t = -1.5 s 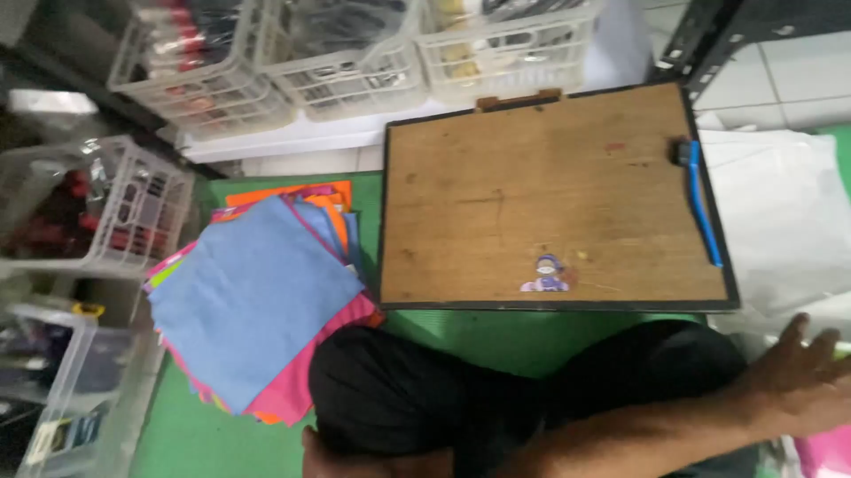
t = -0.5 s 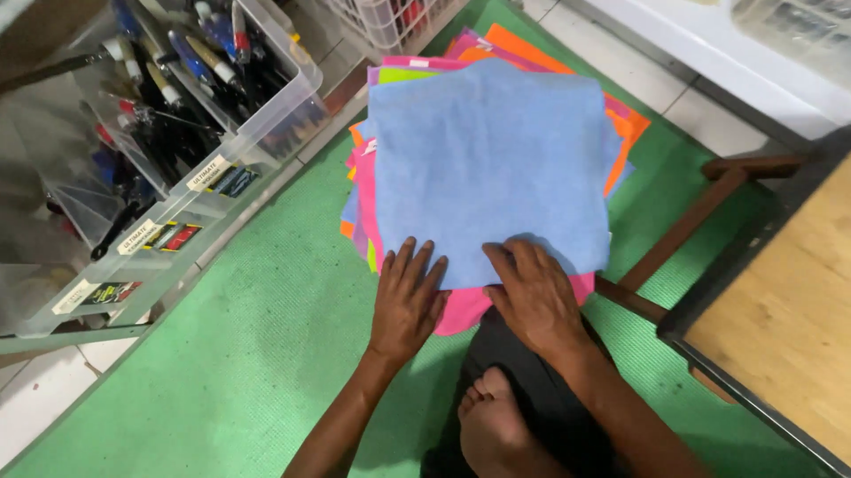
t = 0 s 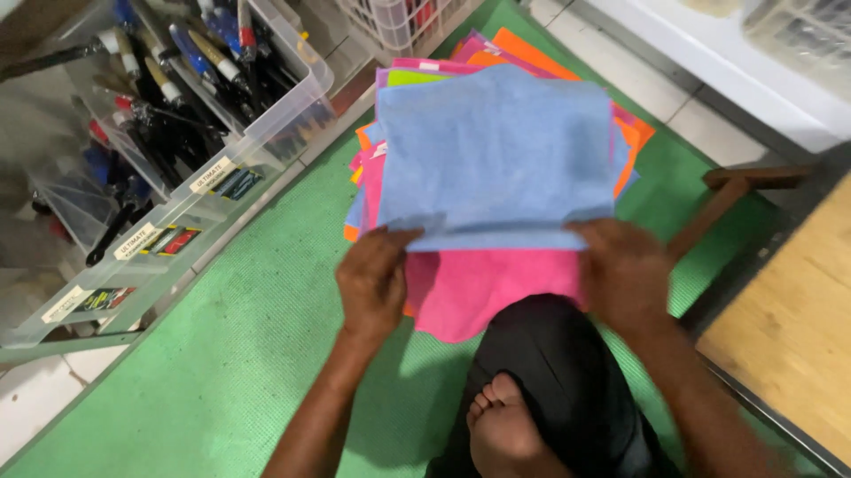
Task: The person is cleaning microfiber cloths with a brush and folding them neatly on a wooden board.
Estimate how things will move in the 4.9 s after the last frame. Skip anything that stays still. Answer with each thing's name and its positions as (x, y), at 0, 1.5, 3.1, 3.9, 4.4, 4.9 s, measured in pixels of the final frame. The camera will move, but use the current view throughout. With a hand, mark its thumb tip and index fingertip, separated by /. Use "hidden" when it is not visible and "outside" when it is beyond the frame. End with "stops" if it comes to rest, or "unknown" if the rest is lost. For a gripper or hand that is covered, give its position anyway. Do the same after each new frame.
light blue microfiber cloth: (495, 162) outside outside outside outside outside
left hand: (398, 244)/(419, 235) outside outside outside (828, 266)/(831, 205) (831, 279)/outside
right hand: (588, 249)/(563, 224) outside outside outside outside outside

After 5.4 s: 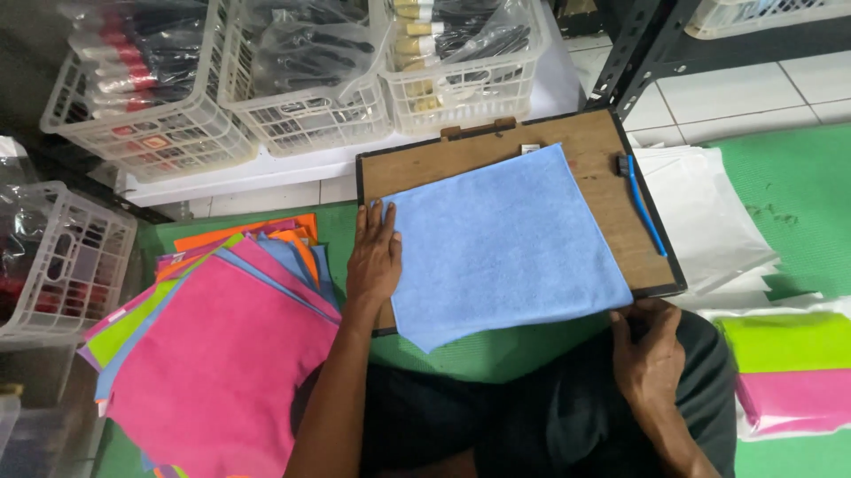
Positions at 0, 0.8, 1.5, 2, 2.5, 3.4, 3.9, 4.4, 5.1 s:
blue brush with black bristles: (641, 204) (638, 191) (479, 193) (424, 224) (402, 242) (601, 205) (600, 219) (536, 243) (643, 255)
right hand: (617, 318)/(644, 309) (643, 222)/(652, 219) (511, 223)/(507, 204) (445, 252)/(439, 233) (427, 266)/(415, 251) (618, 241)/(615, 215) (624, 254)/(619, 230) (564, 276)/(562, 266) (659, 291)/(665, 274)

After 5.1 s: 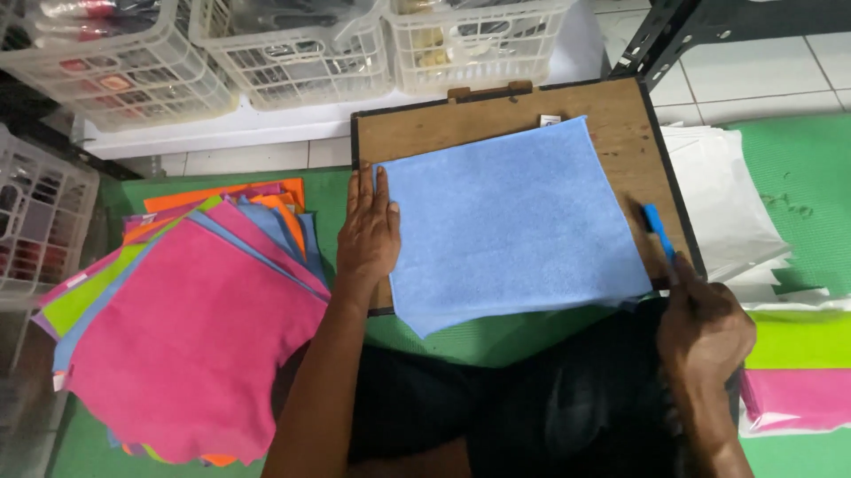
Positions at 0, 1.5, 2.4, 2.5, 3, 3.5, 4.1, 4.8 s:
light blue microfiber cloth: (508, 223) (503, 227) (513, 218) (514, 218) (520, 217) stops
blue brush with black bristles: (661, 236) (578, 115) (637, 94) (623, 95) (615, 66) (470, 203) (633, 207) (529, 225)
left hand: (392, 204)/(380, 170) (389, 180)/(383, 165) (392, 163)/(384, 148) (395, 155)/(389, 139) (394, 135)/(382, 113) (421, 229)/(410, 189) (421, 233)/(409, 191) (430, 231)/(413, 188)
right hand: (676, 276)/(684, 257) (582, 138)/(593, 130) (626, 125)/(628, 132) (618, 119)/(618, 131) (616, 90)/(623, 103) (492, 246)/(486, 217) (660, 253)/(657, 224) (544, 270)/(543, 242)

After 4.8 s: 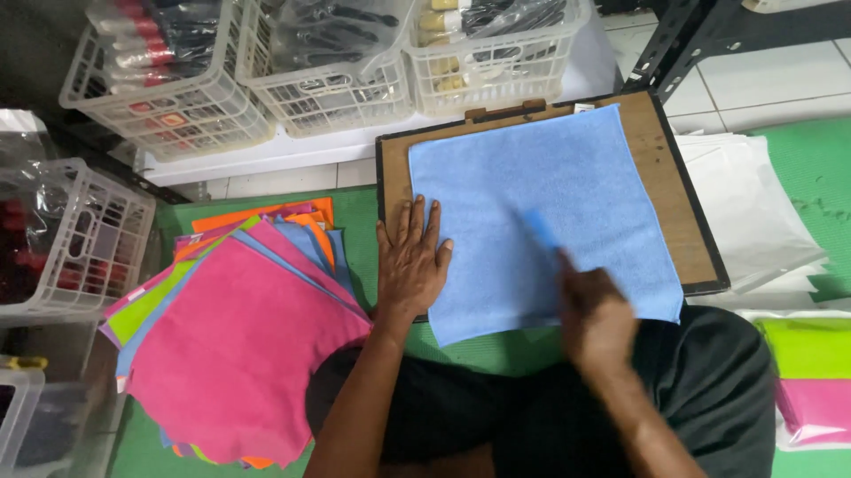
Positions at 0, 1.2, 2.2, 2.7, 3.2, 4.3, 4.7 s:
blue brush with black bristles: (547, 236) (507, 260) (632, 253) (694, 250) (672, 260) (614, 106) (616, 61)
left hand: (451, 242)/(436, 202) (458, 246)/(447, 204) (472, 255)/(463, 215) (469, 257)/(457, 217) (468, 259)/(458, 217) (427, 156)/(428, 137) (415, 124)/(418, 114)
right hand: (561, 280)/(561, 253) (537, 306)/(531, 274) (612, 269)/(608, 239) (687, 284)/(692, 284) (679, 294)/(680, 288) (613, 134)/(629, 126) (623, 86)/(632, 91)

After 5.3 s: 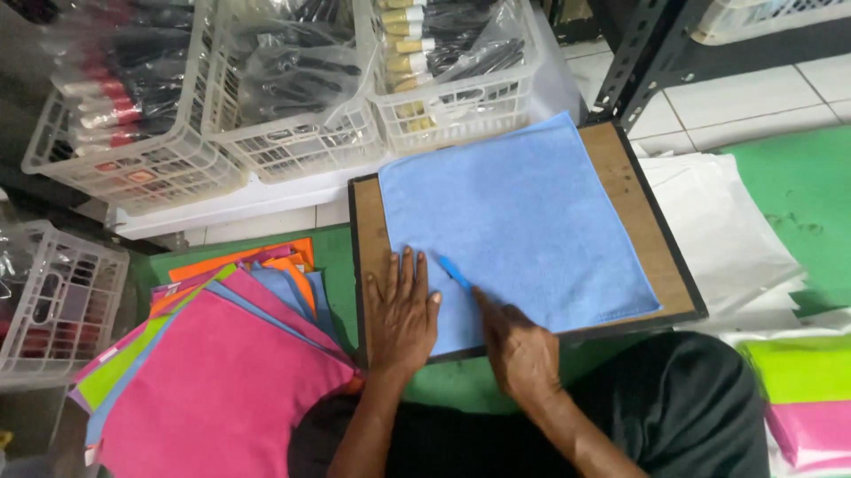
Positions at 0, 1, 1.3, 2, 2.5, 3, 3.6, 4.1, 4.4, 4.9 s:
light blue microfiber cloth: (508, 234) (508, 234) (508, 234) (508, 234) (508, 234) (508, 234) (507, 227) (524, 260) (512, 253) (512, 253)
blue brush with black bristles: (459, 278) (514, 301) (689, 308) (678, 305) (432, 283) (422, 158) (569, 297) (583, 346) (458, 247) (427, 145)
left hand: (440, 296)/(422, 254) (440, 294)/(423, 254) (440, 295)/(423, 253) (454, 324)/(431, 282) (439, 376)/(434, 340) (412, 349)/(419, 341) (409, 355)/(419, 356) (413, 394)/(414, 390) (436, 330)/(410, 292) (444, 329)/(413, 286)
right hand: (495, 317)/(485, 285) (557, 350)/(546, 317) (696, 355)/(696, 324) (703, 358)/(697, 327) (465, 273)/(442, 269) (449, 170)/(439, 155) (592, 325)/(579, 296) (611, 362)/(597, 341) (491, 251)/(494, 255) (451, 150)/(465, 156)

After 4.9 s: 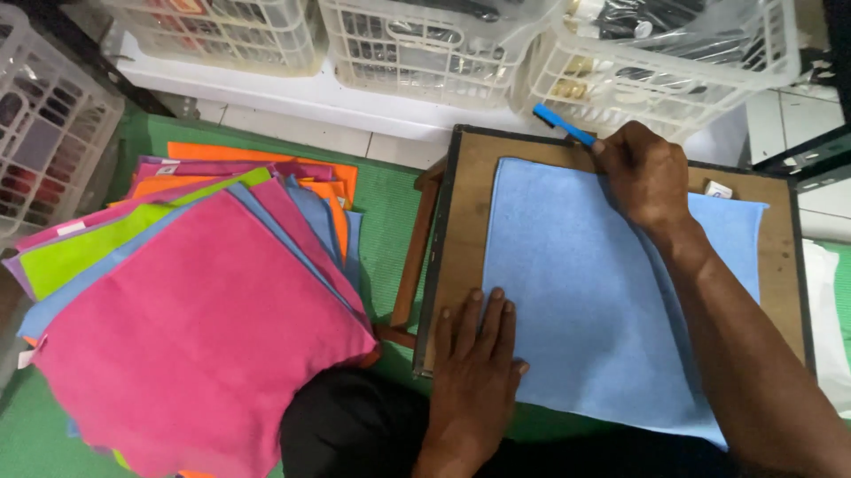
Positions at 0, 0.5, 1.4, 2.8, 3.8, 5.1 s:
light blue microfiber cloth: (622, 295) (622, 295) (622, 295) outside (583, 305) (587, 301)
blue brush with black bristles: (572, 130) (762, 310) (784, 334) outside (772, 334) (677, 236)
left hand: (527, 365)/(513, 304) (527, 441)/(530, 354) (480, 386)/(508, 346) (533, 336)/(531, 311) (475, 252)/(486, 213) (485, 245)/(477, 201)
right hand: (603, 150)/(615, 164) (795, 345)/(793, 349) (805, 368)/(803, 371) outside (777, 358)/(797, 359) (677, 272)/(671, 251)

